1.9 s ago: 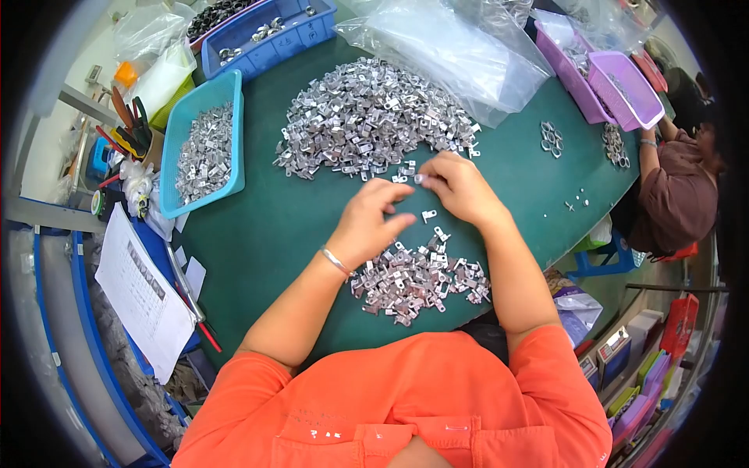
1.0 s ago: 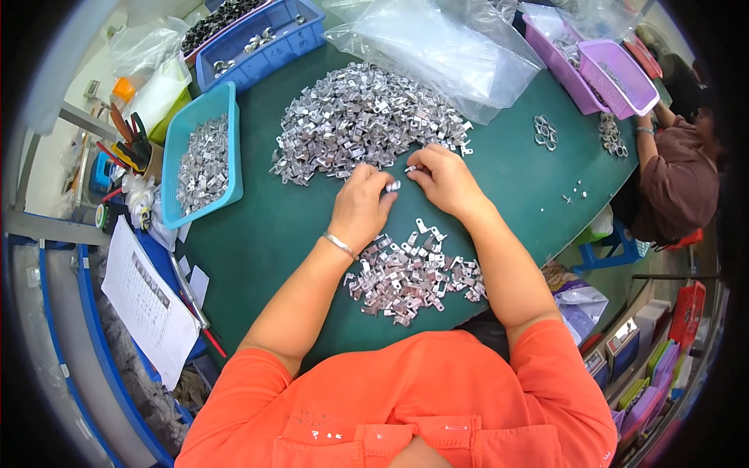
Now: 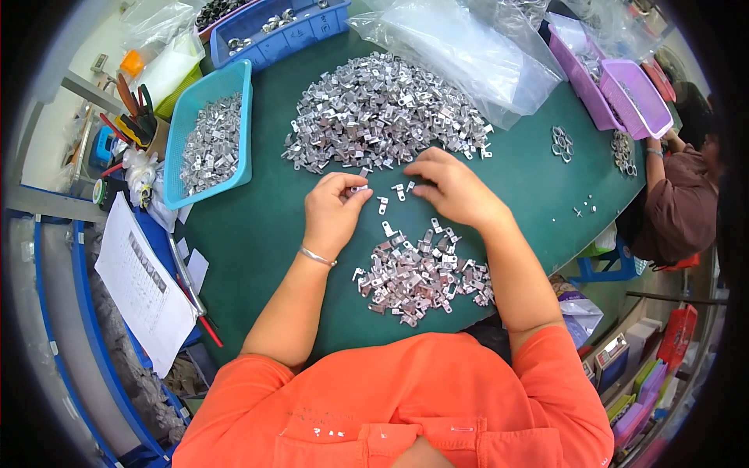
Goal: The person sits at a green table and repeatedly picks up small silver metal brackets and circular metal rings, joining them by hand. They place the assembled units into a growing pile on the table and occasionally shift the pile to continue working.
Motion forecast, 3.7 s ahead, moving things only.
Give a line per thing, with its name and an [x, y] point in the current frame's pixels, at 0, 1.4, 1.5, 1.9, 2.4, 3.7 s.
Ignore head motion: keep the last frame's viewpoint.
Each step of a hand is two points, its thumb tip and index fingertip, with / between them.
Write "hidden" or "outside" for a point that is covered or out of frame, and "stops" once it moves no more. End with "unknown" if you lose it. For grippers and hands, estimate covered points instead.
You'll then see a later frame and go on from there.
small silver metal bracket: [383, 205] [399, 245] hidden hidden hidden hidden
left hand: [365, 193]/[362, 182] [387, 247]/[395, 234] [378, 206]/[381, 186] [371, 192]/[367, 174] [385, 195]/[380, 181] [374, 196]/[381, 191]
right hand: [421, 186]/[411, 172] [430, 219]/[419, 220] [423, 177]/[403, 169] [436, 173]/[425, 163] [433, 172]/[423, 166] [421, 181]/[412, 177]

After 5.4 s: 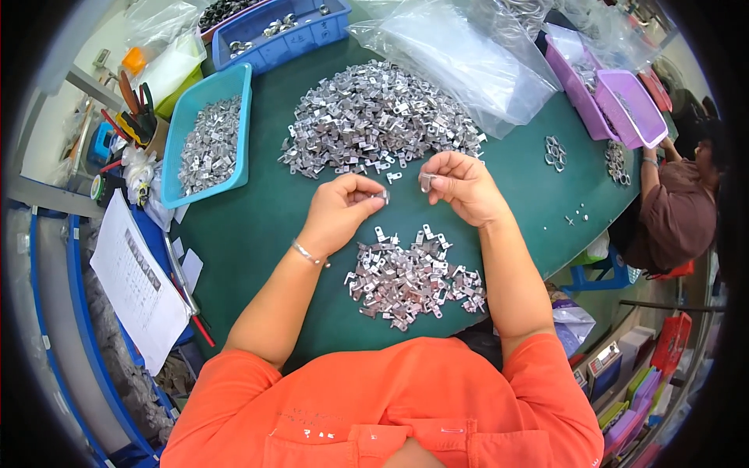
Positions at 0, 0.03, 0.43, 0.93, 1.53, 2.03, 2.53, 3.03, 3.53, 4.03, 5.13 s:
small silver metal bracket: [393, 177] [393, 177] [393, 177] [379, 186] [370, 192] hidden hidden hidden hidden hidden hidden
left hand: [381, 200]/[381, 190] [381, 207]/[381, 196] [378, 216]/[385, 199] [378, 192]/[382, 178] [355, 189]/[367, 192] [373, 220]/[376, 198] [372, 207]/[369, 184] [379, 211]/[382, 209] [373, 192]/[375, 175] [355, 188]/[361, 187] [344, 194]/[347, 182]
right hand: [427, 180]/[422, 169] [430, 182]/[424, 170] [406, 207]/[399, 200] [419, 190]/[405, 184] [408, 170]/[406, 156] [406, 205]/[392, 203] [422, 174]/[404, 165] [416, 184]/[407, 178] [397, 188]/[396, 177] [400, 188]/[390, 178] [416, 182]/[393, 174]

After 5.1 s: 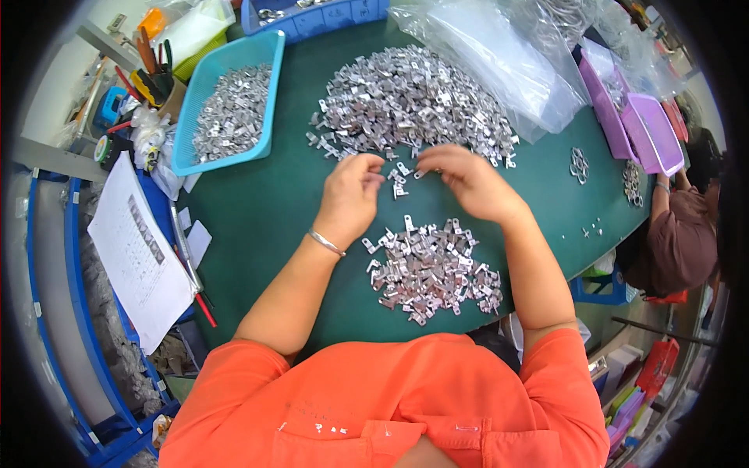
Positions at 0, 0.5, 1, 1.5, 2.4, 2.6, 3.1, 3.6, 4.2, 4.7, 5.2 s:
small silver metal bracket: hidden [387, 193] [396, 180] [409, 227] hidden hidden hidden hidden hidden hidden hidden
small silver metal bracket: hidden [449, 168] [443, 200] hidden hidden hidden hidden hidden hidden hidden hidden
small silver metal bracket: hidden hidden [423, 172] [435, 183] hidden hidden hidden hidden hidden hidden hidden
left hand: [372, 177]/[377, 165] [386, 197]/[386, 183] [381, 178]/[390, 166] [397, 212]/[405, 205] [399, 210]/[408, 206] [391, 191]/[399, 176] [400, 190]/[406, 180] [406, 219]/[409, 214] [316, 159]/[306, 131] [359, 167]/[359, 151] [391, 188]/[390, 180]
right hand: [448, 175]/[426, 163] [449, 170]/[446, 165] [452, 189]/[442, 197] [439, 180]/[432, 175] [439, 193]/[429, 191] [427, 161]/[418, 149] [436, 177]/[427, 173] [423, 222]/[425, 214] [440, 194]/[432, 190] [414, 186]/[395, 181] [429, 187]/[421, 171]

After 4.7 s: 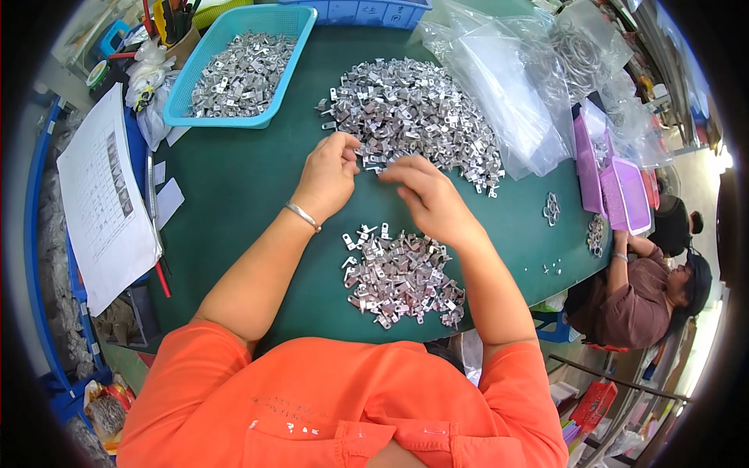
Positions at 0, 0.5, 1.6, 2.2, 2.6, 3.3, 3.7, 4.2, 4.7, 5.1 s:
small silver metal bracket: hidden hidden hidden hidden hidden [365, 178] [389, 179] hidden hidden hidden
small silver metal bracket: hidden hidden hidden hidden hidden hidden hidden [397, 190] [407, 216] hidden
small silver metal bracket: hidden hidden hidden hidden hidden hidden hidden hidden [388, 182] [374, 169]
left hand: [350, 164]/[354, 148] [378, 191]/[379, 183] [385, 198]/[393, 180] [389, 194]/[398, 191] [362, 171]/[365, 158] [368, 180]/[362, 169] [386, 186]/[385, 182] [353, 164]/[356, 147] [379, 171]/[384, 172] [369, 162]/[368, 159]
right hand: [402, 195]/[385, 186] [414, 198]/[410, 182] [423, 194]/[419, 181] [428, 202]/[419, 189] [398, 182]/[391, 173] [389, 176]/[378, 164] [406, 190]/[401, 179] [403, 198]/[400, 181] [414, 228]/[410, 205] [389, 204]/[389, 189]

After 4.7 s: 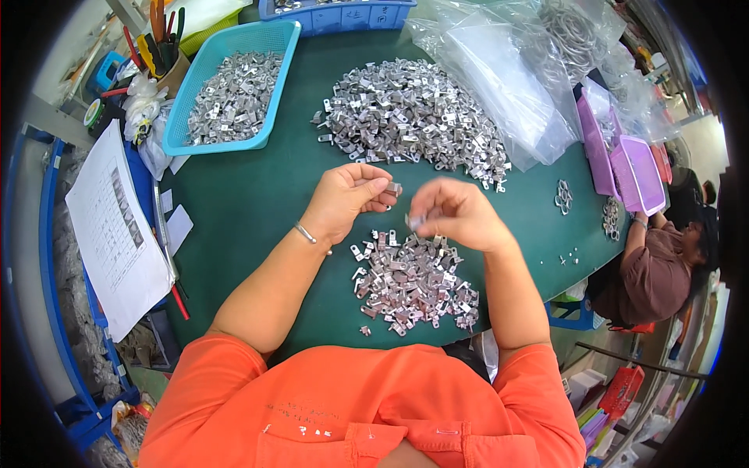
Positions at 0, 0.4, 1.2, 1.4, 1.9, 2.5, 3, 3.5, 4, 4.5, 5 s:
small silver metal bracket: [393, 188] [378, 176] hidden hidden hidden hidden hidden hidden hidden hidden hidden
small silver metal bracket: hidden hidden hidden hidden [387, 195] [403, 197] hidden hidden hidden hidden hidden
small silver metal bracket: hidden hidden hidden hidden [417, 194] [447, 198] hidden hidden hidden hidden hidden
small silver metal bracket: hidden hidden hidden hidden hidden hidden hidden [395, 194] [390, 265] hidden hidden
left hand: [383, 178]/[388, 178] [372, 170]/[371, 166] [358, 180]/[355, 153] [370, 192]/[366, 167] [384, 198]/[388, 184] [391, 194]/[392, 183] [391, 218]/[392, 204] [385, 188]/[389, 186] [393, 221]/[396, 209] [395, 194]/[402, 191] [394, 197]/[401, 177]
right hand: [422, 233]/[417, 210] [397, 209]/[395, 195] [404, 195]/[382, 184] [409, 192]/[381, 175] [429, 198]/[422, 184] [448, 197]/[441, 182] [430, 205]/[428, 198] [421, 201]/[420, 190] [419, 204]/[414, 193] [437, 195]/[430, 191] [421, 188]/[420, 180]

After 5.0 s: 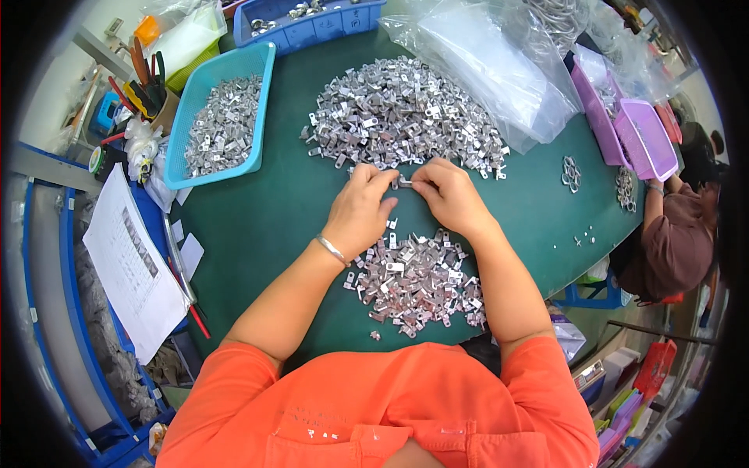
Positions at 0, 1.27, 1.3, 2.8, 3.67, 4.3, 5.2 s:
small silver metal bracket: hidden hidden hidden hidden hidden [361, 182] [395, 242]
left hand: [390, 200]/[394, 179] [381, 198]/[386, 184] [383, 200]/[387, 187] [374, 192]/[379, 187] [381, 190]/[392, 188] [358, 188]/[360, 171] [384, 223]/[388, 226]
right hand: [417, 187]/[415, 178] [417, 194]/[411, 177] [416, 195]/[412, 177] [422, 194]/[422, 182] [429, 189]/[419, 182] [380, 186]/[377, 176] [399, 187]/[393, 174]

